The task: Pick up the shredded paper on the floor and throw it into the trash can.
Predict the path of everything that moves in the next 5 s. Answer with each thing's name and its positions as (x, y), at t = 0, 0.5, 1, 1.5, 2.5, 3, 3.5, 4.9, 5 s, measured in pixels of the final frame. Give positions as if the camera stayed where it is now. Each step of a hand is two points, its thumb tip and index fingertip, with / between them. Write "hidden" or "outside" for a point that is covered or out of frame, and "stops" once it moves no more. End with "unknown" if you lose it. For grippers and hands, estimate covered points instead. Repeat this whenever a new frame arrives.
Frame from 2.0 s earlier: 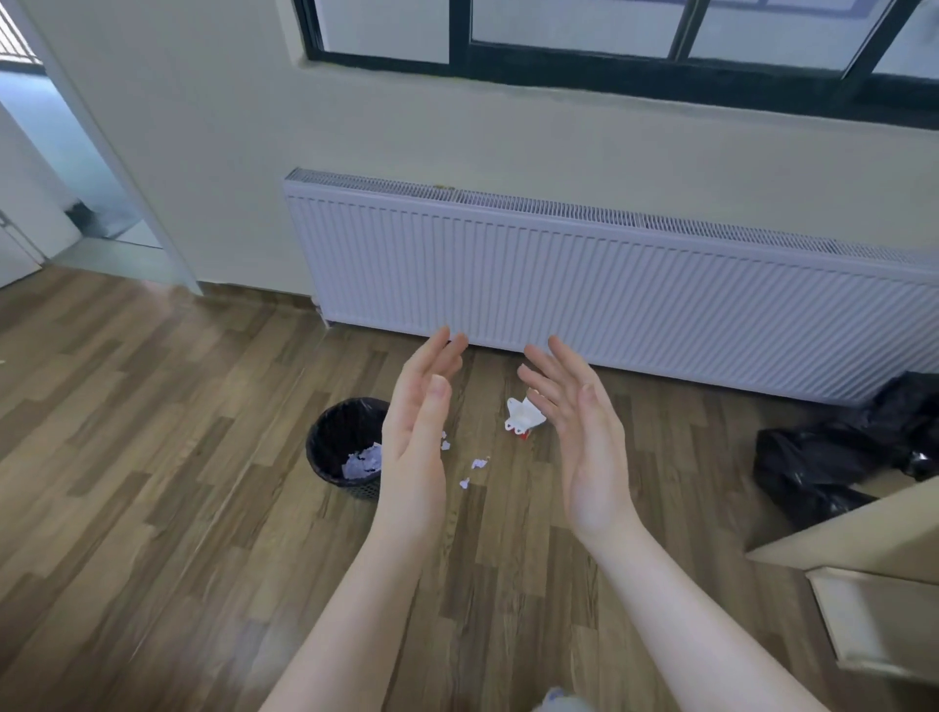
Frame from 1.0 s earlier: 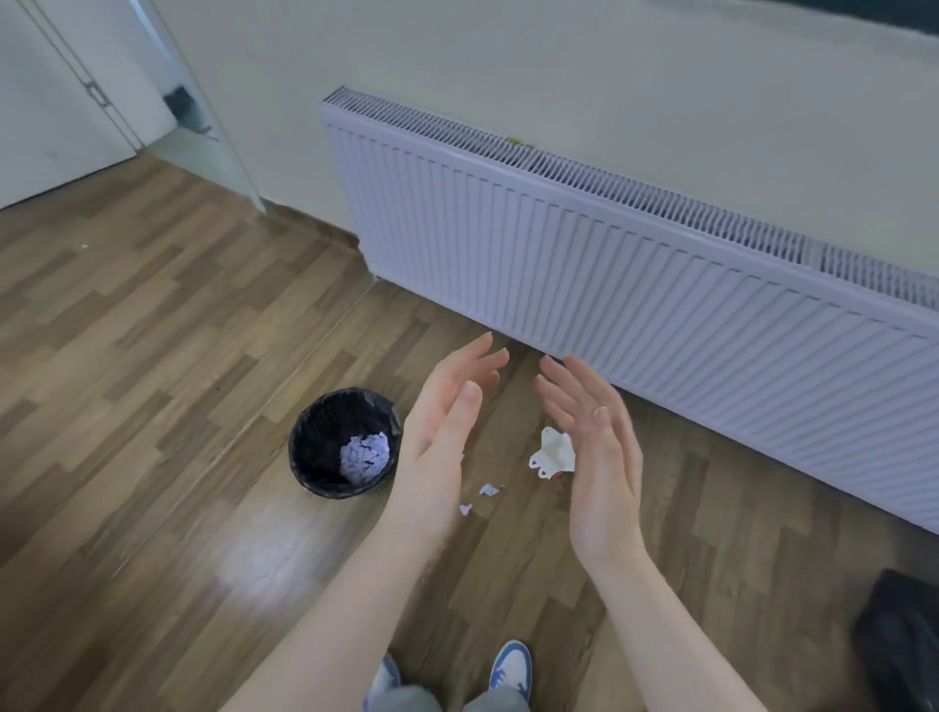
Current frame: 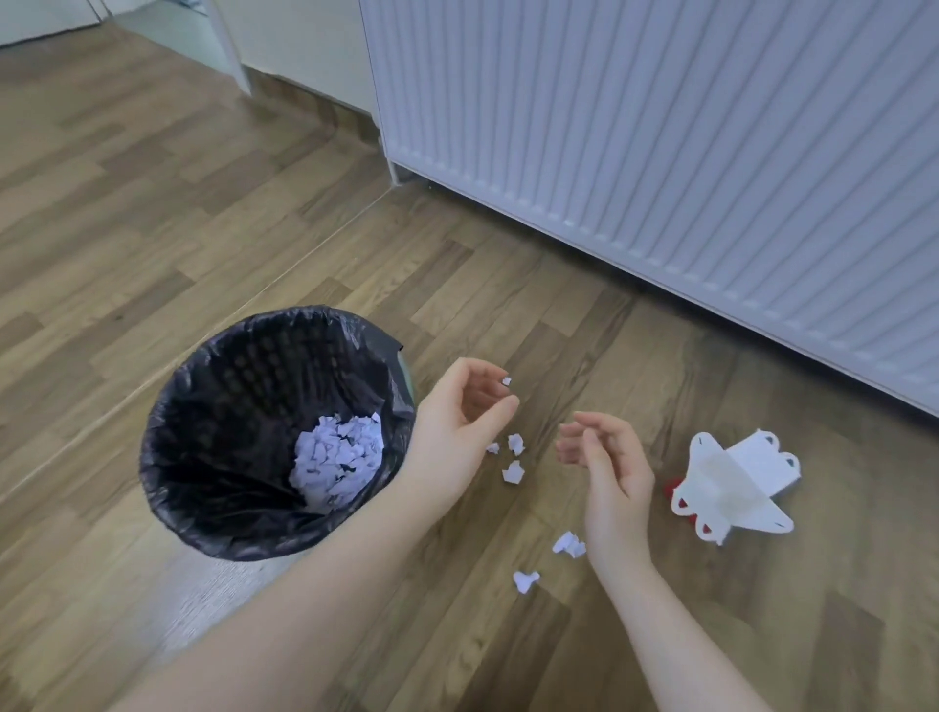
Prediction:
white paper scrap: (569, 545) (569, 545) (562, 540) (559, 541) (530, 436) (531, 436) (471, 321) hidden hidden
white paper scrap: (515, 443) (515, 443) (515, 443) (515, 443) (514, 442) (518, 434) (469, 348) hidden hidden
white paper scrap: (493, 448) (493, 448) (493, 448) (493, 448) (493, 445) (465, 410) (401, 327) hidden hidden
left hand: (515, 398)/(514, 382) (535, 511)/(530, 478) (524, 583)/(528, 562) (537, 520)/(533, 515) (496, 445)/(490, 429) (499, 435)/(504, 436) (424, 319)/(423, 330) (472, 429)/(466, 409) (475, 425)/(471, 405)
right hand: (588, 434)/(572, 421) (575, 521)/(562, 506) (566, 537)/(577, 525) (567, 542)/(571, 536) (517, 435)/(525, 430) (520, 433)/(519, 434) (451, 320)/(444, 334) (524, 396)/(511, 396) (520, 393)/(507, 391)

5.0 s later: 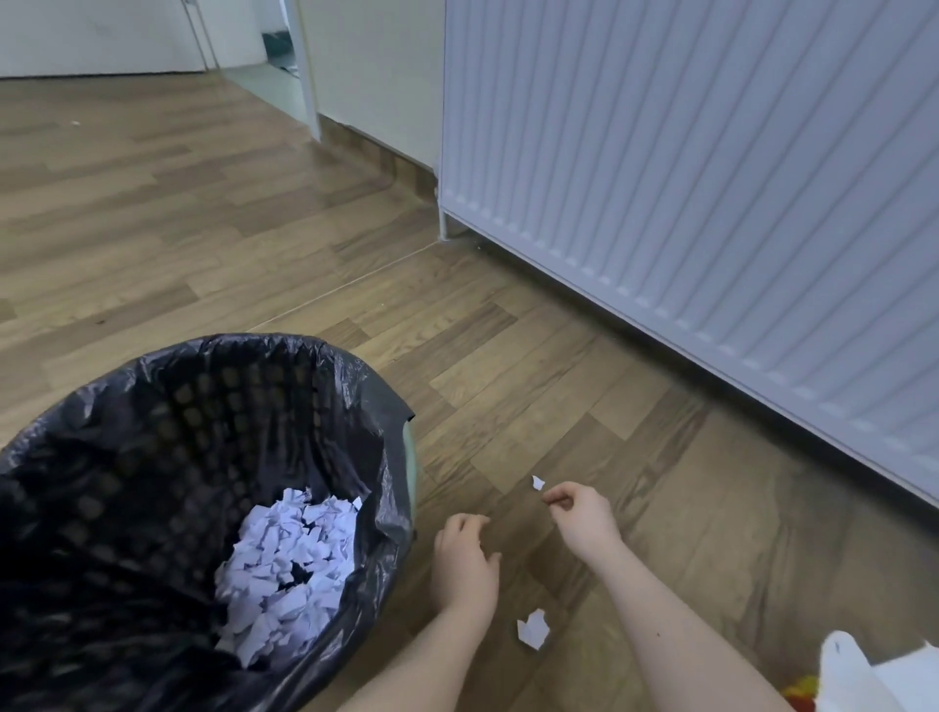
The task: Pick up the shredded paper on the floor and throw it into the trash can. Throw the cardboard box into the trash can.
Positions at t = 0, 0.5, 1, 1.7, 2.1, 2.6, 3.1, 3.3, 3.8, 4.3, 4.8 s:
open white and red cardboard box: (866, 680) (866, 680) (866, 680) (866, 680) (866, 680) (866, 680) (866, 680) (866, 680) outside (732, 576) (220, 311)
white paper scrap: (533, 630) (533, 630) (538, 630) (583, 573) (463, 379) hidden hidden hidden hidden hidden hidden
tiny white paper scrap: (537, 482) (537, 482) (537, 482) outside (528, 483) hidden hidden hidden hidden hidden hidden
left hand: (491, 544)/(489, 512) (487, 561)/(482, 553) (547, 610)/(515, 580) (587, 580)/(578, 572) (482, 366)/(468, 373) (139, 435)/(176, 465) (393, 471)/(385, 498) (650, 625)/(649, 629) outside/(808, 707) (710, 562)/(723, 538) (14, 290)/(76, 278)
right hand: (558, 507)/(540, 501) (531, 481)/(536, 485) (609, 620)/(602, 628) outside (514, 525)/(542, 562) (223, 487)/(214, 475) (509, 541)/(485, 514) (841, 671)/(814, 636) outside (814, 590)/(808, 594) (299, 226)/(271, 235)

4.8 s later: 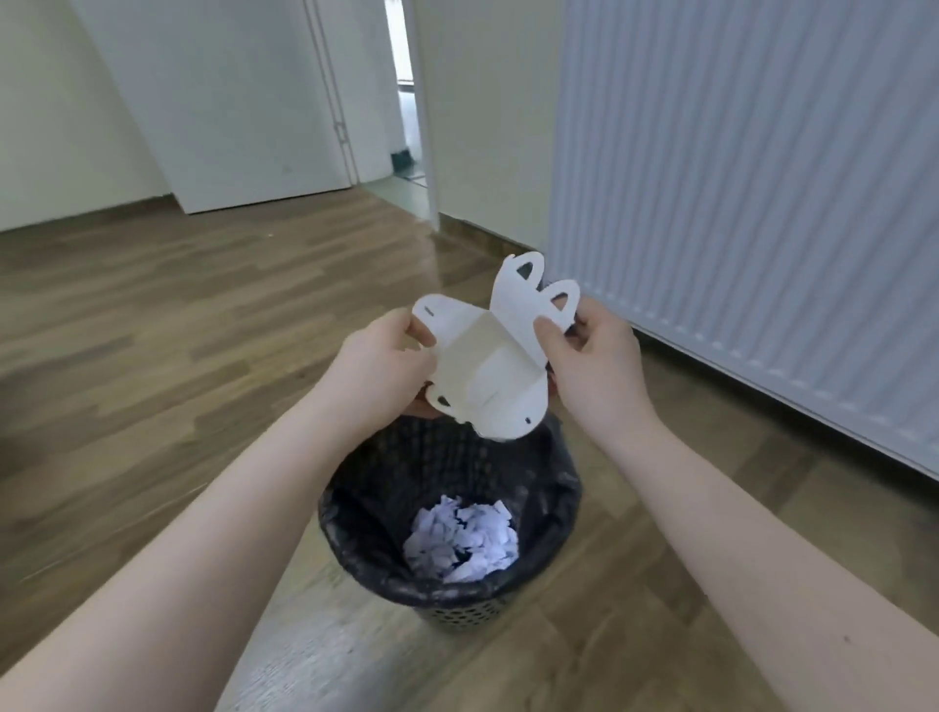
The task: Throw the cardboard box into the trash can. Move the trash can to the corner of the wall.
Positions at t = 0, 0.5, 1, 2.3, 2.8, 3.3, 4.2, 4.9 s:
open white and red cardboard box: (491, 360) (423, 494) (447, 503) hidden hidden hidden hidden hidden
left hand: (421, 351)/(436, 345) (394, 432)/(383, 407) (326, 462)/(329, 458) unknown
right hand: (542, 320)/(530, 325) (485, 428)/(500, 406) (548, 435)/(539, 428) unknown

